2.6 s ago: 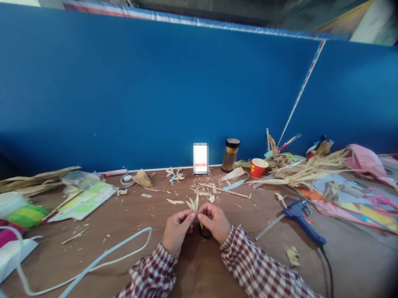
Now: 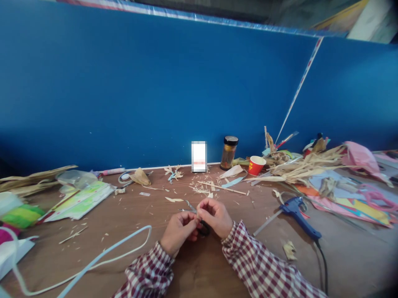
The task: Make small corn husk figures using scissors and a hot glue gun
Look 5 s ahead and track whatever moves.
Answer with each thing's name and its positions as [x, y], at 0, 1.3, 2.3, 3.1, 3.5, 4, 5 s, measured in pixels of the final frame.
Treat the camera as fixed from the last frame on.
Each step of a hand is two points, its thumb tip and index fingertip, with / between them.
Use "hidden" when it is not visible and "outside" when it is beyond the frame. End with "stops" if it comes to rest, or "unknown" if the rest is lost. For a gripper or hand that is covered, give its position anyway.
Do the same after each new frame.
small corn husk flower figure: hidden [194, 222] [189, 220] [190, 209] [191, 206] [191, 207] [195, 207]
small corn husk petal: hidden hidden hidden [179, 201] [180, 200] [179, 201] [189, 205]
left hand: [201, 218]/[200, 222] [186, 204]/[189, 207] [184, 204]/[181, 206] [188, 208]/[184, 210] [188, 208]/[185, 210] [189, 207]/[185, 209] [194, 211]/[192, 209]
right hand: [199, 209]/[199, 210] [203, 205]/[200, 204] [196, 221]/[197, 222] [199, 214]/[198, 217] [198, 213]/[198, 216] stops

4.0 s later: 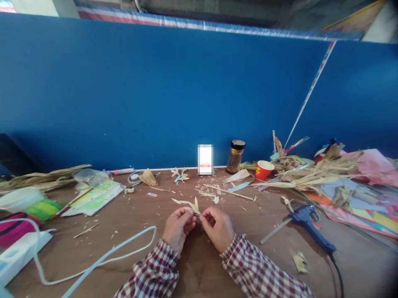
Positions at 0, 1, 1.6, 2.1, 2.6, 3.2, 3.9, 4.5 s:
small corn husk petal: [186, 203] [195, 208] [195, 208] [196, 207] hidden hidden hidden hidden
left hand: [195, 210]/[191, 211] [200, 213]/[198, 211] [201, 214]/[200, 216] stops

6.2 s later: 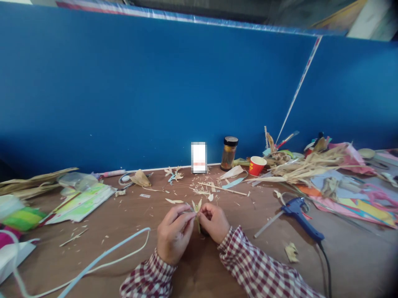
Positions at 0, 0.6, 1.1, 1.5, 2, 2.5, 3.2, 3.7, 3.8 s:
left hand: [190, 220]/[196, 215] [192, 217]/[193, 209] [193, 216]/[191, 204] [196, 215]/[196, 212] stops

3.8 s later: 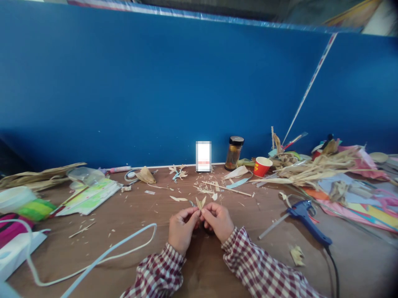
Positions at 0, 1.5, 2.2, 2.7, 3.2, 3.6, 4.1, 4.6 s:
left hand: [201, 212]/[201, 210] [201, 211]/[200, 209] [199, 209]/[200, 211] [201, 211]/[203, 213] [201, 211]/[203, 214] [203, 212]/[202, 214] [203, 213]/[202, 219] [199, 210]/[198, 214]

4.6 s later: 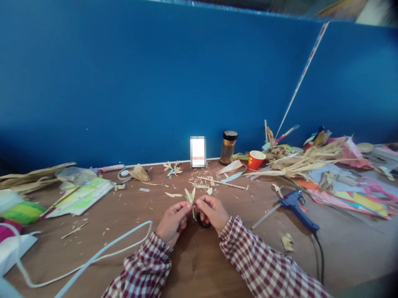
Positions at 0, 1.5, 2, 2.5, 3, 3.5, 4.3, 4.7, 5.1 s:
left hand: [192, 204]/[192, 209] [193, 204]/[194, 208] [193, 204]/[194, 210] [193, 204]/[194, 207] [192, 204]/[194, 203] [192, 205]/[193, 205] [191, 203]/[193, 202] [191, 203]/[193, 201] [187, 201]/[185, 203]
right hand: [198, 200]/[196, 206] [195, 206]/[194, 215] [193, 209]/[194, 214] [194, 207]/[195, 213] [193, 207]/[194, 211] [193, 207]/[195, 212] [194, 205]/[195, 209] stops

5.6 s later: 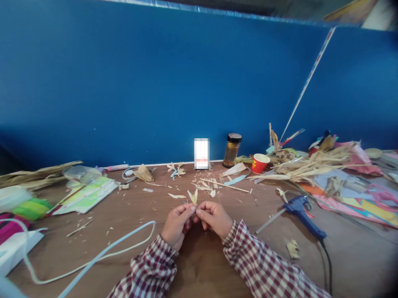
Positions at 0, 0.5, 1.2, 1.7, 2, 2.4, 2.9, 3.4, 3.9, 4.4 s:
small corn husk flower figure: [195, 200] [200, 205] [201, 206] [198, 205] [199, 205] [199, 204] [195, 201] [189, 199] stops
left hand: [196, 206]/[197, 209] [200, 210]/[199, 213] [201, 211]/[202, 215] [199, 208]/[199, 211] [199, 209]/[199, 211] [199, 208]/[198, 210] [196, 207]/[196, 206] stops
right hand: [197, 209]/[197, 215] [201, 204]/[202, 210] [202, 203]/[199, 207] [200, 204]/[201, 207] [200, 206]/[202, 208] [200, 207]/[202, 209] [200, 206]/[197, 206] [200, 206]/[196, 204] [191, 212]/[192, 218] [193, 209]/[195, 214]

